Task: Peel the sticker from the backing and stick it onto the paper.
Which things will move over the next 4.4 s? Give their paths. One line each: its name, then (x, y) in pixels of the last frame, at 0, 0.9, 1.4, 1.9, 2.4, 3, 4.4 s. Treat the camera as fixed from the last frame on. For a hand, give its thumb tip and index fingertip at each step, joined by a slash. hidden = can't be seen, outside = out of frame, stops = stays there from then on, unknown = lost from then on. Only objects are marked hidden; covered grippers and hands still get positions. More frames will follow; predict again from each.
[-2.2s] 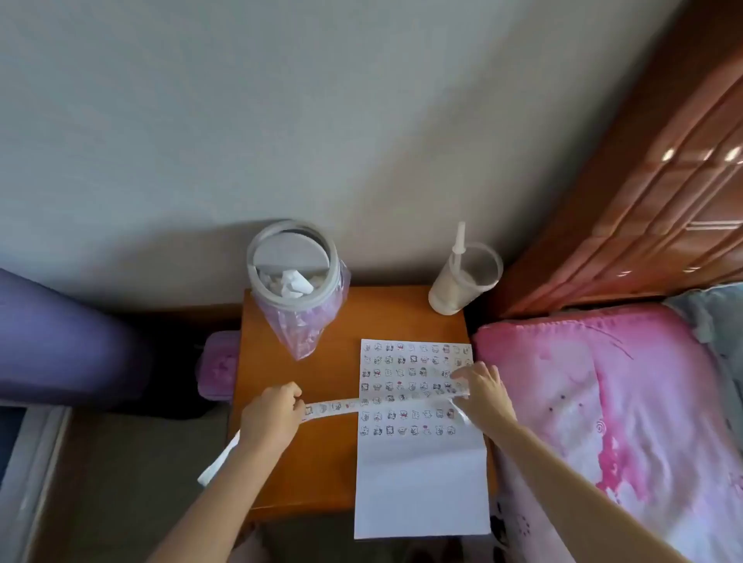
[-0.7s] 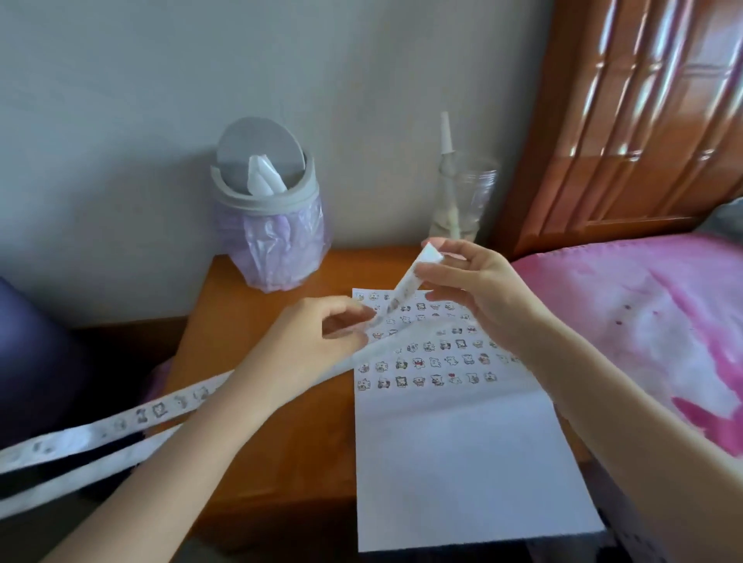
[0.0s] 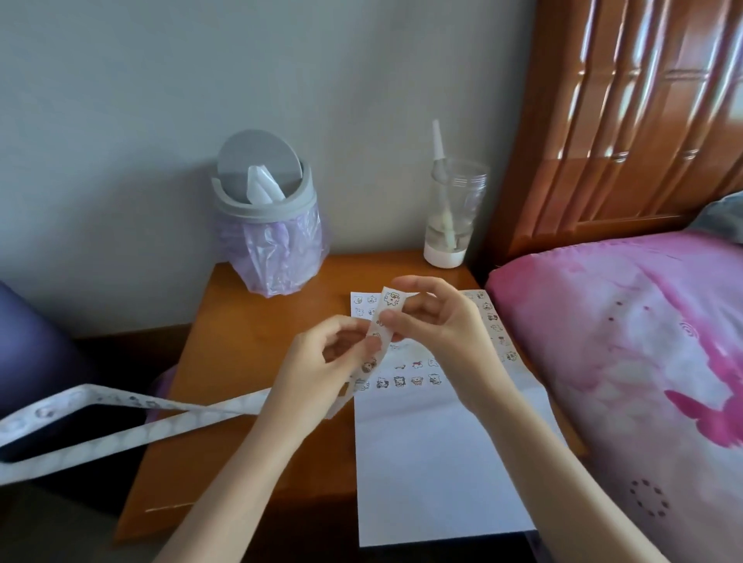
long sticker backing strip: (238, 405) (260, 400) (258, 399) (249, 393) (232, 383) (206, 363) (196, 357)
round cartoon sticker with red heart: hidden hidden hidden hidden hidden (363, 374) (362, 389)
left hand: (384, 335)/(383, 327) (375, 355)/(385, 343) (377, 357)/(394, 349) (375, 357)/(393, 350) (349, 331)/(367, 327) (355, 342)/(364, 345) (357, 350)/(367, 358)
right hand: (382, 314)/(393, 284) (469, 360)/(432, 367) (461, 377)/(441, 382) (466, 374)/(447, 374) (369, 357)/(376, 365) (372, 344)/(370, 339) (365, 363)/(360, 358)

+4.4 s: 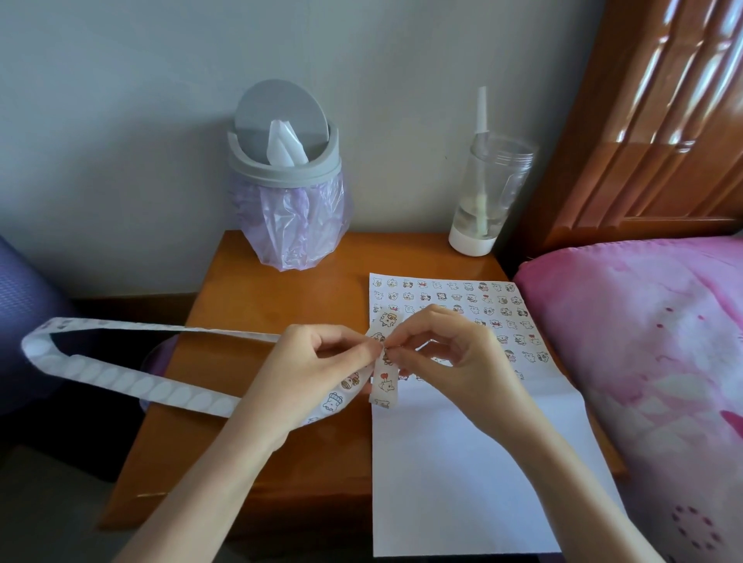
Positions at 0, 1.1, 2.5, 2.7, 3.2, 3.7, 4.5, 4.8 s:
long sticker backing strip: (203, 331) (206, 333) (283, 327) (284, 326) (292, 324) (292, 324) (290, 324) (283, 325)
round cartoon sticker: (388, 354) (398, 351) (548, 371) (542, 376) stops
round cartoon sticker with red heart: (385, 382) (395, 379) (407, 389) stops
left hand: (384, 338)/(393, 347) (388, 340)/(399, 349) (403, 352)/(408, 358) stops
right hand: (391, 353)/(386, 348) (396, 351)/(393, 342) (545, 361)/(541, 366) (542, 363)/(539, 368) (537, 360)/(533, 367) (534, 360)/(532, 368) (530, 362)/(536, 358) (541, 344)/(535, 344)

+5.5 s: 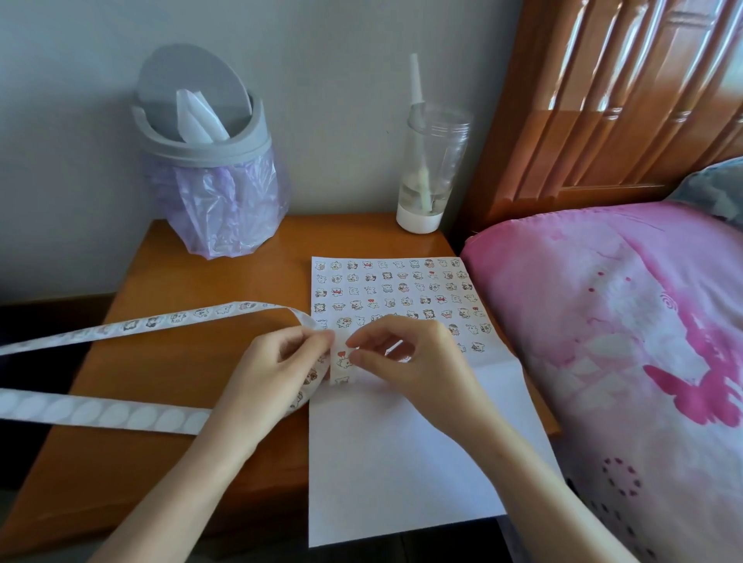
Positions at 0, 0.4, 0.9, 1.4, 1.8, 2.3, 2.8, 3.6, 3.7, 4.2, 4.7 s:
long sticker backing strip: (186, 316) (189, 314) (194, 313) (201, 313) (210, 312) (207, 311) (205, 312) (173, 318) (160, 321) (134, 327) (115, 327)
round cartoon sticker with red heart: (344, 360) (344, 357) (345, 360) (501, 325) (502, 340) (495, 346) (495, 347) (490, 347) stops
left hand: (332, 325)/(348, 346) (336, 335)/(350, 343) (340, 335)/(351, 342) (339, 338)/(351, 340) (338, 338)/(350, 340) (337, 338)/(346, 339) (338, 338)/(350, 342) (332, 330)/(342, 330) (324, 319)/(333, 323) (293, 307)/(309, 321) (286, 318)/(295, 330)
right hand: (349, 355)/(347, 351) (351, 353)/(344, 350) (347, 351)/(348, 353) (501, 317)/(498, 324) (498, 333)/(500, 339) (494, 338)/(496, 341) (493, 342)/(495, 344) (460, 288)/(461, 293) (392, 310)/(392, 311) (317, 355)/(308, 347) (305, 354)/(303, 354)

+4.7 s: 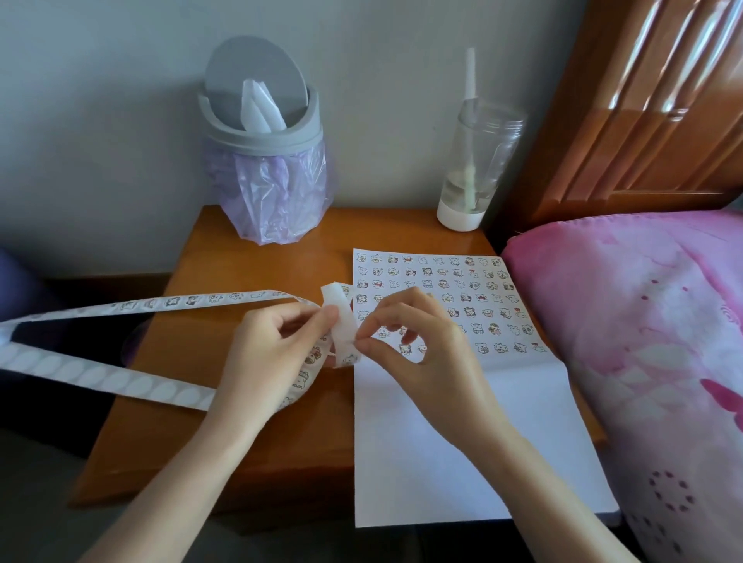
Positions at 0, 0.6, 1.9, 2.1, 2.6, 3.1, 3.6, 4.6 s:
round cartoon sticker: (358, 346) (369, 365) (364, 370) stops
round cartoon sticker: hidden hidden hidden hidden hidden (355, 348) (357, 338) (381, 330)
left hand: (337, 305)/(344, 317) (321, 308)/(328, 321) (326, 311)/(333, 319) (327, 309)/(334, 316) (331, 296)/(341, 316) (347, 307)/(359, 325) (352, 313)/(362, 330) (342, 317)/(351, 327)
right hand: (356, 341)/(355, 340) (371, 358)/(370, 360) (371, 350)/(373, 344) (363, 356)/(372, 351) (357, 345)/(351, 339) (358, 342)/(352, 335) (365, 333)/(356, 325) (383, 326)/(386, 330)

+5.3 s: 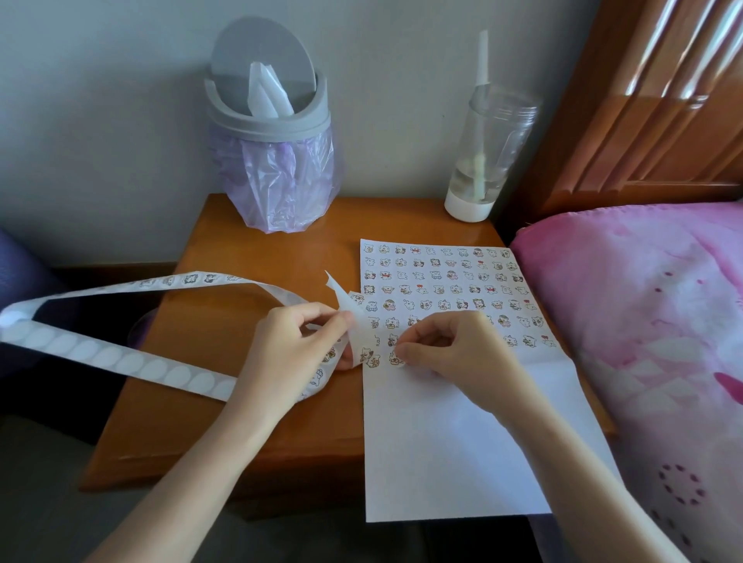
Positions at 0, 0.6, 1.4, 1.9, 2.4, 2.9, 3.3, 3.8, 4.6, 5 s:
round cartoon sticker: hidden hidden hidden hidden hidden (372, 333) (375, 331) (386, 328) (421, 359) (419, 359)
left hand: (350, 309)/(353, 313) (349, 309)/(350, 311) (356, 317)/(360, 328) (356, 319)/(357, 328) (351, 297)/(361, 308) (354, 284)/(372, 309) (366, 300)/(375, 320) (362, 305)/(368, 321) (362, 309)/(365, 322) (365, 313)/(371, 327)
right hand: (393, 349)/(395, 351) (391, 351)/(394, 353) (381, 351)/(404, 339) (396, 349)/(396, 342) (395, 313)/(391, 311) (377, 330)/(373, 319) (383, 331)/(377, 322) (385, 325)/(388, 329) (414, 352)/(419, 353) (414, 351)/(416, 352)

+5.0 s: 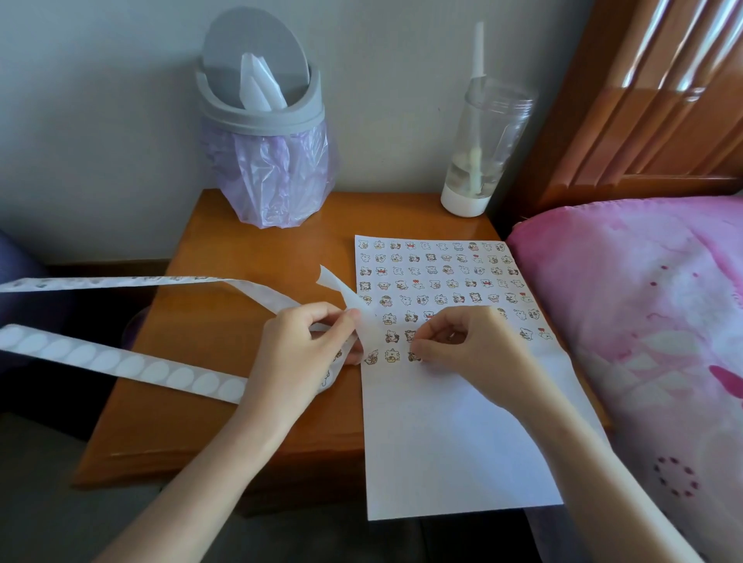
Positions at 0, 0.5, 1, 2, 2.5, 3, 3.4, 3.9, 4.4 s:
long sticker backing strip: (186, 280) (175, 279) (176, 277) (169, 279) (170, 278) (171, 277) (170, 276) (162, 280) (165, 291)
white paper sheet with sticker rows: (455, 381) (455, 381) (455, 381) (455, 381) (455, 381) (460, 361) stops
left hand: (360, 308)/(366, 322) (360, 311)/(363, 325) (350, 306)/(355, 321) (346, 308)/(347, 318) (346, 311)/(346, 317) (346, 309)/(348, 310) (345, 309)/(349, 313) (348, 308)/(354, 321) (335, 286)/(353, 299)
right hand: (409, 345)/(411, 347) (412, 341)/(423, 326) (378, 330)/(421, 313) (398, 348)/(422, 323) (450, 327)/(451, 311) (539, 318)/(537, 330) (536, 308)/(527, 314) (465, 288)/(461, 288) (369, 331)/(366, 322)

